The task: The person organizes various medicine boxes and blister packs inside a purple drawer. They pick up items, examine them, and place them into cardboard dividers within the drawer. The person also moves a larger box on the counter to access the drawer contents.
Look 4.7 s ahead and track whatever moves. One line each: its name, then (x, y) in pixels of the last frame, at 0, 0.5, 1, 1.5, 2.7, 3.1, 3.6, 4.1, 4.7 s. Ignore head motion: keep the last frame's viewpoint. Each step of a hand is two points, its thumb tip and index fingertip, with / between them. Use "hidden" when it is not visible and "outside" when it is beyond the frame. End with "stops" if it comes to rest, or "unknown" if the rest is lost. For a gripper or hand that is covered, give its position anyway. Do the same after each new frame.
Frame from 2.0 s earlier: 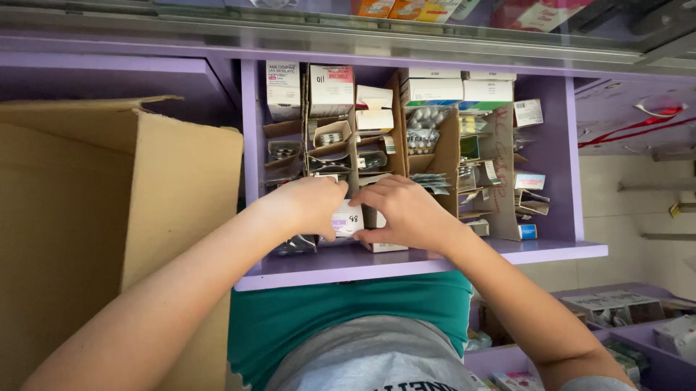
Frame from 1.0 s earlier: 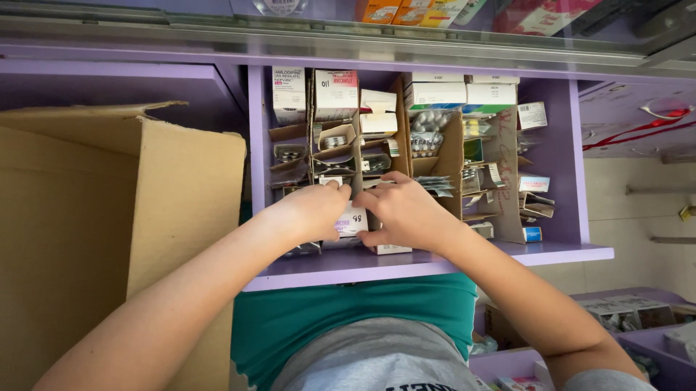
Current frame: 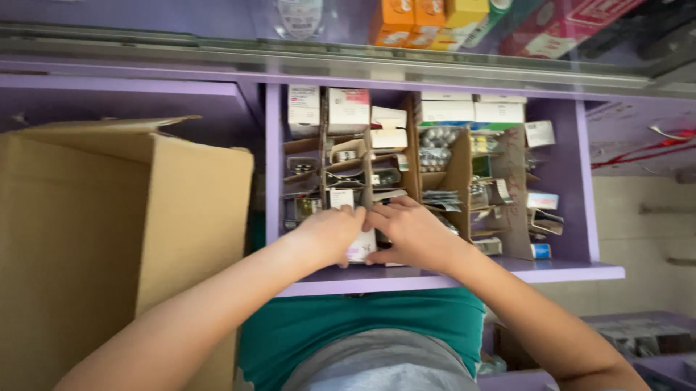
silver blister pack in clear sleeve: (302, 192) (302, 192) (302, 192) (302, 192) (302, 192) (316, 188) (309, 184) (313, 188) (316, 182)
left hand: (340, 266)/(354, 223) (341, 273)/(348, 233) (296, 179)/(297, 178) (300, 163)/(301, 162) (298, 147)/(302, 148) (297, 201)/(295, 188) (291, 170)/(291, 174) (299, 175)/(297, 179) (300, 177)/(299, 172)
right hand: (372, 263)/(372, 230) (373, 265)/(374, 231) (392, 177)/(398, 174) (395, 177)/(401, 173) (391, 179)/(397, 173) stops

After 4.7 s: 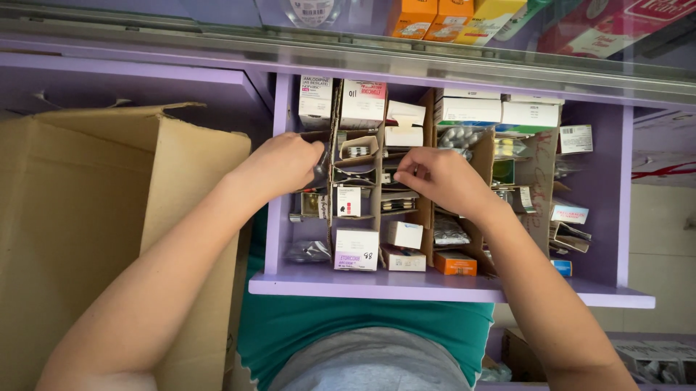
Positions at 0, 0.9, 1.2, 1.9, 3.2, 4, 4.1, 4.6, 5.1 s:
silver blister pack in clear sleeve: (318, 174) (388, 184) (390, 158) (389, 169) (354, 152) (365, 165) (368, 165) (371, 168) (365, 173)
left hand: (309, 166)/(308, 161) (377, 150)/(375, 147) (371, 130)/(382, 109) (358, 162)/(383, 146) (340, 138)/(343, 121) (352, 150)/(356, 131) (353, 150)/(358, 133) (356, 152)/(363, 135) (351, 160)/(356, 141)
right hand: (398, 179)/(405, 172) (393, 177)/(380, 172) (403, 161)/(395, 144) (400, 167)/(393, 151) (386, 211)/(404, 199) (424, 247)/(400, 234) (418, 243)/(402, 229) (385, 243)/(426, 231) (412, 269)/(412, 241)

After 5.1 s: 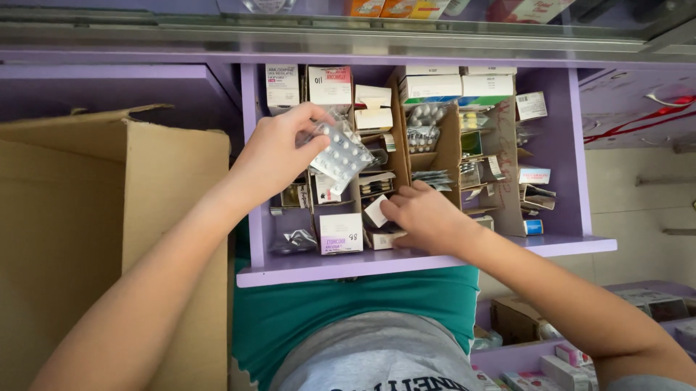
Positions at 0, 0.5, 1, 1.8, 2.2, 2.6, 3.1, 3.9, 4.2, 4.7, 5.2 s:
silver blister pack in clear sleeve: (341, 155) (342, 159) (350, 169) (352, 164) (364, 169) (363, 166) (363, 164) (399, 197) (400, 229) (395, 217) (395, 226)
pink and white Pregabalin box: (386, 240) (386, 240) (386, 240) (388, 240) (382, 223) (411, 202) (431, 206) (463, 200) (465, 202) (452, 200) (447, 198)
left hand: (327, 141)/(330, 122) (328, 145)/(332, 127) (341, 157)/(346, 139) (338, 152)/(347, 134) (354, 153)/(361, 136) (349, 151)/(356, 133) (350, 151)/(357, 135) (395, 183)/(402, 166) (402, 223)/(412, 211) (392, 212)/(391, 206) (389, 229)/(393, 213)
right hand: (398, 245)/(395, 217) (373, 230)/(390, 207) (384, 216)/(380, 198) (402, 248)/(399, 225) (396, 235)/(392, 221) (431, 191)/(423, 169) (438, 178)/(425, 165) (456, 158)/(443, 156) (460, 161)/(447, 158) (449, 163)/(437, 158) (447, 162)/(434, 155)

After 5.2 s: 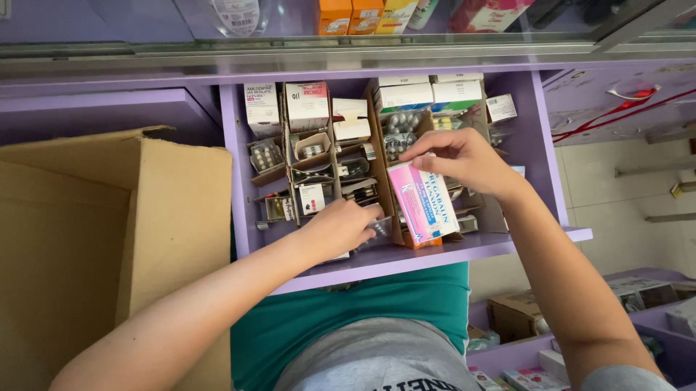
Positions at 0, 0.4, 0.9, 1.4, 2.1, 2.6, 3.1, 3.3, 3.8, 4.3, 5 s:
silver blister pack in clear sleeve: (376, 231) (381, 234) (377, 236) (373, 238) (373, 238) (373, 238) (373, 238) (373, 238) (370, 244) (395, 208) (383, 196)
pink and white Pregabalin box: (423, 200) (407, 189) (395, 156) (348, 137) (274, 156) (267, 180) (257, 178) (260, 190) (262, 184) stops
left hand: (371, 234)/(374, 219) (372, 239)/(378, 226) (370, 233)/(369, 222) (309, 238)/(293, 203) (295, 229)/(282, 197) (295, 232)/(280, 207) (297, 226)/(282, 202) (300, 224)/(286, 198) (349, 220)/(350, 207) (351, 222)/(353, 215) (360, 241)/(363, 216)
right hand: (417, 165)/(405, 159) (413, 155)/(401, 147) (410, 121)/(404, 106) (385, 139)/(371, 104) (311, 175)/(290, 153) (293, 182)/(272, 154) (275, 179)/(254, 160) (284, 196)/(260, 179) (389, 243)/(385, 231) (418, 209)/(413, 201) (406, 186)/(410, 178)

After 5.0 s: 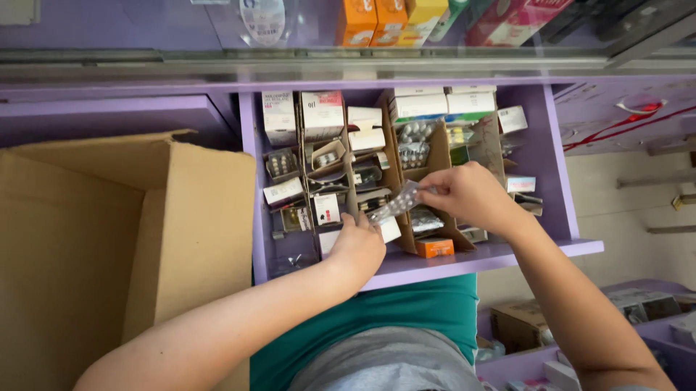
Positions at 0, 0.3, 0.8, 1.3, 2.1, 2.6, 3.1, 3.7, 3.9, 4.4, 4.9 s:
silver blister pack in clear sleeve: (396, 205) (394, 208) (380, 211) (370, 197) hidden hidden hidden hidden hidden hidden hidden
small white medicine box: (388, 229) (388, 229) (386, 228) (385, 249) (379, 250) (379, 250) (379, 250) (378, 238) (384, 239) (381, 231) (383, 231)
dark blister pack in plastic bag: (291, 263) (291, 263) (291, 263) hidden hidden (311, 261) (296, 245) (300, 250) (298, 249) (306, 251) (303, 253)
left hand: (369, 248)/(372, 222) (367, 249)/(372, 224) (370, 249)/(366, 234) (360, 241)/(361, 232) (312, 248)/(318, 239) (302, 244)/(303, 240) (295, 207)/(296, 208) (291, 228)/(296, 224) (294, 217)/(298, 217) (296, 235)/(296, 235) (289, 217)/(291, 213)
right hand: (419, 196)/(422, 188) (419, 204)/(419, 197) (403, 214)/(416, 215) (385, 217)/(392, 218) (364, 238)/(366, 229) (340, 245)/(333, 225) (323, 228)/(322, 217) (380, 235)/(373, 220) (397, 249)/(386, 232) (390, 232)/(383, 221) (386, 229)/(384, 213)

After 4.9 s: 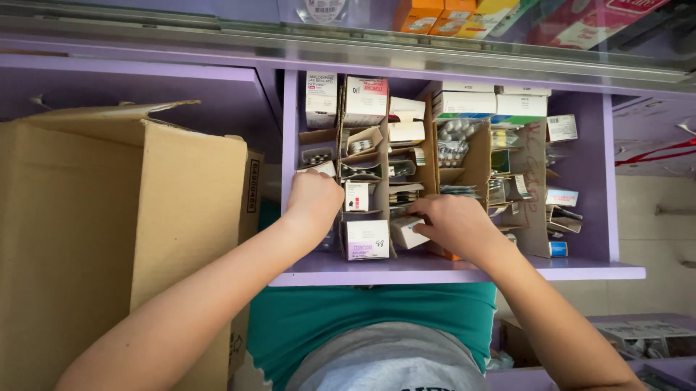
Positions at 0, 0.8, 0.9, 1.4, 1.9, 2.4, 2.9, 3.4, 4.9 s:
left hand: (316, 205)/(318, 201) (347, 202)/(347, 201) (351, 205)/(349, 204) (351, 206)/(353, 205) (357, 194)/(363, 190) (390, 203)/(392, 190) (382, 196)/(384, 187) (403, 210)/(401, 206) (405, 182)/(406, 177)
right hand: (415, 230)/(414, 214) (429, 201)/(431, 189) (427, 202)/(427, 190) (408, 192)/(410, 185) (412, 167)/(410, 162) (415, 169)/(414, 163) stops

